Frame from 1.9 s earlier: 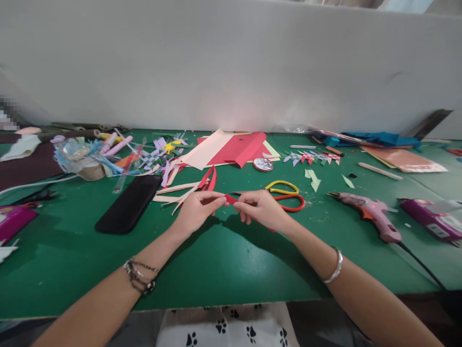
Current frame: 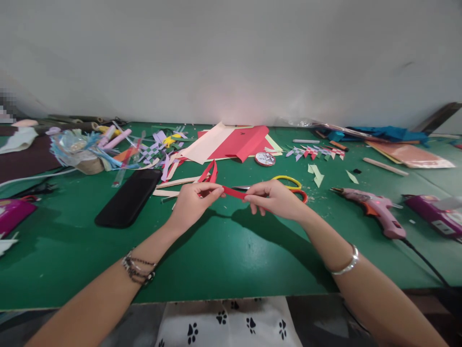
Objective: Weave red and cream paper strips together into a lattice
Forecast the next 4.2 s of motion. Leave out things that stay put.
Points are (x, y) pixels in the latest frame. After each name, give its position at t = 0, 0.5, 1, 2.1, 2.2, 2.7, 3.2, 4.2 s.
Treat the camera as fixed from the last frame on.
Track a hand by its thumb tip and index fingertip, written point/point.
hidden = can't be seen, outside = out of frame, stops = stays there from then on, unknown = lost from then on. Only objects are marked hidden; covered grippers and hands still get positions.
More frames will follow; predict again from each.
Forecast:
red paper strip: (235, 194) (241, 191) (238, 179) (239, 173) (239, 172) (236, 189) (228, 183) (236, 189)
left hand: (223, 189)/(225, 197) (219, 185)/(221, 190) (209, 178)/(214, 181) (205, 175)/(206, 184) (205, 175)/(206, 185) (220, 177)/(218, 184) (223, 178)/(222, 190) (205, 189)/(204, 202)
right hand: (244, 200)/(247, 209) (252, 199)/(246, 200) (262, 184)/(264, 190) (269, 170)/(273, 182) (270, 167)/(273, 180) (239, 188)/(234, 179) (229, 190)/(227, 203) (267, 189)/(273, 199)

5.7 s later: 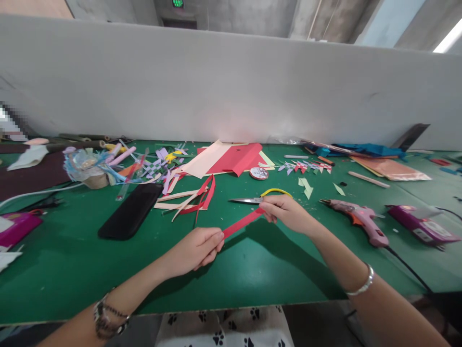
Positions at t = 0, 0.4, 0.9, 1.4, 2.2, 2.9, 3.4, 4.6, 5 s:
red paper strip: (242, 223) (240, 222) (235, 218) (220, 219) (220, 224) (220, 224) (222, 227) (243, 222) (230, 217)
red paper strip: hidden hidden hidden (209, 192) (209, 192) (206, 183) (218, 185) (253, 185) (229, 181)
scissors with red and yellow handles: (266, 200) (266, 200) (266, 200) (268, 201) (277, 193) stops
left hand: (228, 233)/(215, 252) (222, 232)/(208, 254) (218, 229)/(207, 252) (223, 227)/(228, 232) (152, 200)/(140, 183) (211, 215)/(220, 203) (214, 212)/(223, 211) (226, 223)/(225, 229) (222, 225)/(223, 228)
right hand: (258, 205)/(271, 221) (256, 205)/(268, 222) (256, 201)/(267, 217) (260, 204)/(259, 204) (267, 189)/(268, 191) (215, 189)/(208, 187) (228, 176)/(223, 179) (259, 169)/(260, 162) (207, 187)/(199, 185)

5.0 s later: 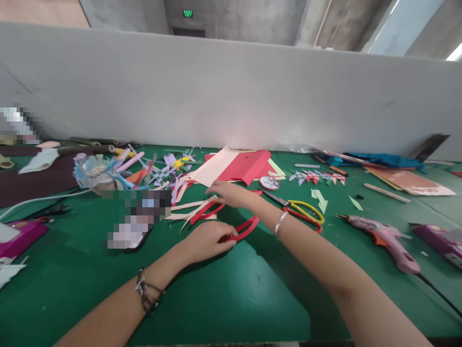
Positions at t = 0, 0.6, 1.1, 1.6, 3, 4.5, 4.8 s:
red paper strip: (243, 232) (246, 234) (242, 227) (239, 227) (235, 223) (238, 228) (239, 231)
cream paper strip: (198, 209) (203, 193) (260, 177) (274, 211) (234, 287) (257, 242) (255, 244)
left hand: (234, 242)/(235, 244) (234, 244)/(233, 247) (240, 235)/(240, 239) (242, 235)/(238, 239) (238, 225)/(238, 238) (237, 232)/(226, 244) (241, 235)/(231, 247)
right hand: (217, 198)/(208, 195) (215, 193)/(215, 191) (265, 184)/(267, 185) (276, 204)/(277, 209) (240, 301)/(236, 310) (279, 233)/(282, 239) (263, 235)/(259, 228)

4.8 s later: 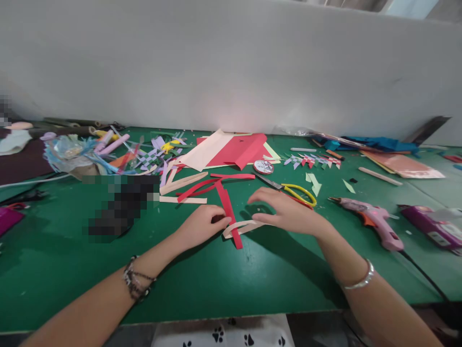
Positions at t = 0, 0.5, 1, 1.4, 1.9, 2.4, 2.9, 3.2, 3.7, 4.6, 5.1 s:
red paper strip: (229, 214) (233, 216) (230, 210) (228, 207) (227, 209) (223, 208) (223, 213) (222, 212) (224, 212) (219, 211) (218, 211)
cream paper strip: (244, 227) (240, 228) (240, 228) (243, 231) (242, 229) (237, 232) (238, 232) (240, 235) (253, 235) (252, 235) (251, 238)
left hand: (231, 218)/(220, 230) (234, 219)/(235, 204) (242, 240)/(238, 213) (238, 239)/(239, 215) (214, 276)/(239, 240) (205, 286)/(232, 237) (199, 293)/(226, 240) (197, 292)/(227, 245) (196, 291)/(226, 244) (198, 289)/(224, 241) (204, 285)/(221, 235)
right hand: (253, 218)/(249, 211) (239, 232)/(247, 233) (243, 227)/(257, 233) (253, 231)/(262, 237) (242, 234)/(255, 235) (243, 230)/(252, 237) (245, 232)/(258, 235) (249, 237)/(267, 241) (251, 223)/(256, 225) (224, 242)/(226, 240) (224, 241)/(222, 240)

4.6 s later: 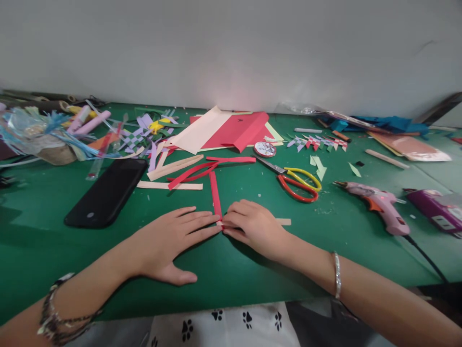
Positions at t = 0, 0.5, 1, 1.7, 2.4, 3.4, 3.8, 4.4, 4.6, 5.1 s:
red paper strip: (216, 198) (215, 198) (214, 195) (214, 195) (221, 198) (221, 203) (221, 203) (221, 202) (222, 198) (220, 224)
cream paper strip: (253, 223) (251, 227) (250, 224) (251, 224) (255, 233) (256, 232) stops
left hand: (194, 280)/(222, 230) (200, 277)/(219, 223) (223, 234)/(221, 223) (219, 228)/(222, 226) (222, 224)/(222, 228) (220, 221)/(223, 198) (220, 221)/(222, 200) (220, 221)/(221, 197) (220, 222)/(222, 208) (218, 222)/(227, 211)
right hand: (222, 231)/(224, 228) (222, 230)/(220, 228) (224, 228)/(220, 233) (229, 230)/(222, 237) (217, 186)/(211, 167) (223, 183)/(223, 186) (226, 181)/(217, 186) (225, 188)/(221, 190) (224, 180)/(219, 179) (196, 181)/(200, 182)

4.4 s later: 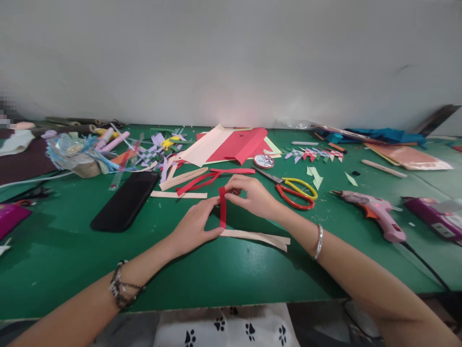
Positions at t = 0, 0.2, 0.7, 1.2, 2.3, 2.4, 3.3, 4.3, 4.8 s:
red paper strip: (223, 208) (224, 204) (223, 229) (223, 229) (223, 229) stops
red paper strip: (197, 182) (197, 182) (197, 182) (185, 181) (200, 181) stops
cream paper strip: (179, 195) (179, 195) (179, 195) (177, 195) (255, 159) (263, 159) (250, 188) (246, 166) (233, 159)
left hand: (222, 226)/(224, 205) (222, 227)/(225, 214) (220, 227)/(228, 218) stops
right hand: (226, 196)/(223, 197) (226, 189)/(221, 187) (202, 190)/(205, 191) (190, 196)/(191, 197) (247, 171)/(248, 173) (251, 172)/(250, 178) (244, 195)/(234, 187) (259, 158)/(257, 156) (220, 168)/(214, 169)

